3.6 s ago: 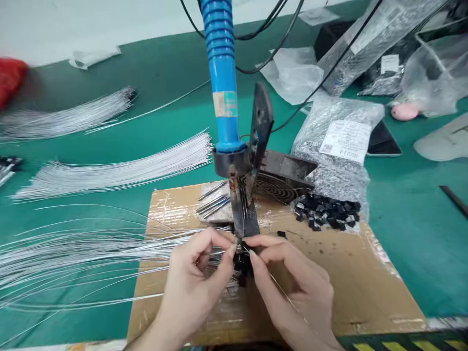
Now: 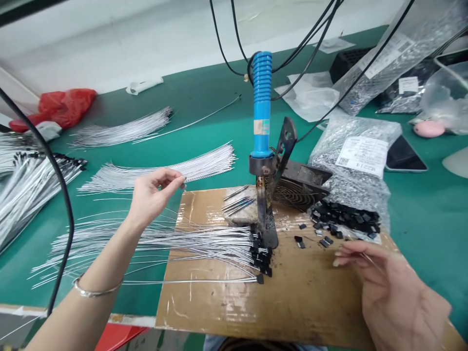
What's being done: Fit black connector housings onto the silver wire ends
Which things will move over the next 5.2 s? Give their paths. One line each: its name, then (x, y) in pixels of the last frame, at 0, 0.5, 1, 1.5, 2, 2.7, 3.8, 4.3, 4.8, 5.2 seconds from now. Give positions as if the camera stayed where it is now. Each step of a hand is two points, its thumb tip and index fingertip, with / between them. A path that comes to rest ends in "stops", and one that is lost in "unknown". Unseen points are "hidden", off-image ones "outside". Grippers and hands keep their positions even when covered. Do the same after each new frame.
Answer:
thin solder wire: hidden (297, 297) (301, 295) (299, 290) (308, 279) stops
silver wire pair: (135, 187) (151, 234) (160, 238) (175, 242) (188, 246) stops
left hand: (184, 179)/(183, 183) (197, 253)/(191, 266) (206, 257)/(201, 272) (254, 273)/(258, 286) (260, 255)/(258, 270) (262, 255)/(258, 270) (256, 255)/(255, 270) (257, 253)/(255, 265) (257, 256)/(256, 269) (257, 258)/(256, 273)

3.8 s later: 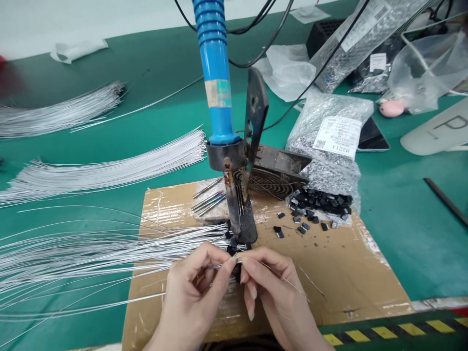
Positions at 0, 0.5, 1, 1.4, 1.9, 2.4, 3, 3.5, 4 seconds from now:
thin solder wire: (282, 280) (284, 280) (285, 282) (285, 278) (286, 277) (284, 284) (316, 277) (320, 276) (302, 279)
black connector housing: (277, 229) (277, 229) (277, 229) (277, 229) (277, 229) (277, 229) (281, 233) (279, 238) (252, 250)
left hand: (232, 259)/(231, 275) (233, 257)/(231, 271) (233, 261)/(233, 274) (233, 262)/(232, 279) (232, 261)/(234, 275) (231, 260)/(235, 270) (233, 258)/(235, 263) (231, 257)/(233, 263) (233, 258)/(233, 267)
right hand: (246, 258)/(238, 270) (245, 259)/(238, 266) (243, 260)/(239, 272) (244, 265)/(242, 280) (246, 259)/(243, 278) (246, 260)/(237, 266) (284, 236)/(282, 237) (284, 242)/(277, 237) (256, 250)/(253, 255)

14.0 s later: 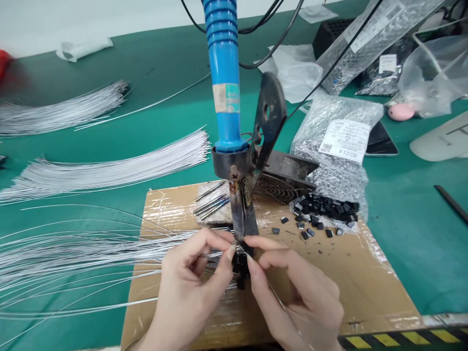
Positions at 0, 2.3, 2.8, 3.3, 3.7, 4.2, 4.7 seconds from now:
thin solder wire: (281, 303) (334, 279) (337, 278) (339, 278) (314, 287) (288, 317) (284, 320)
silver wire pair: (143, 266) (99, 311) stops
black connector housing: (241, 245) (240, 286) (240, 286) (240, 286) (240, 286) hidden hidden
silver wire pair: hidden (110, 186) (111, 185) (68, 197) (93, 245) (115, 259) (123, 266)
left hand: (233, 249)/(236, 260) (173, 173)/(169, 162) (173, 172)/(170, 161) (143, 175)/(141, 180) (168, 261)/(159, 276) (189, 280)/(188, 289) (237, 286)/(239, 305)
right hand: (258, 265)/(259, 273) (307, 245)/(311, 253) unknown

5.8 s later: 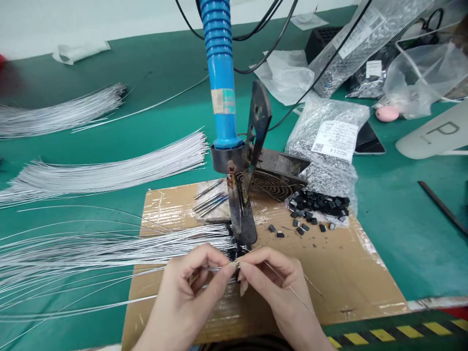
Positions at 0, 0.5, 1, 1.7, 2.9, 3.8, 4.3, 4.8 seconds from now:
right hand: (242, 263)/(237, 274) (244, 266)/(243, 280) (244, 266)/(242, 280) (243, 263)/(240, 275) (253, 261)/(238, 256) (243, 267)/(236, 270) (244, 265)/(239, 273) (244, 268)/(241, 279)

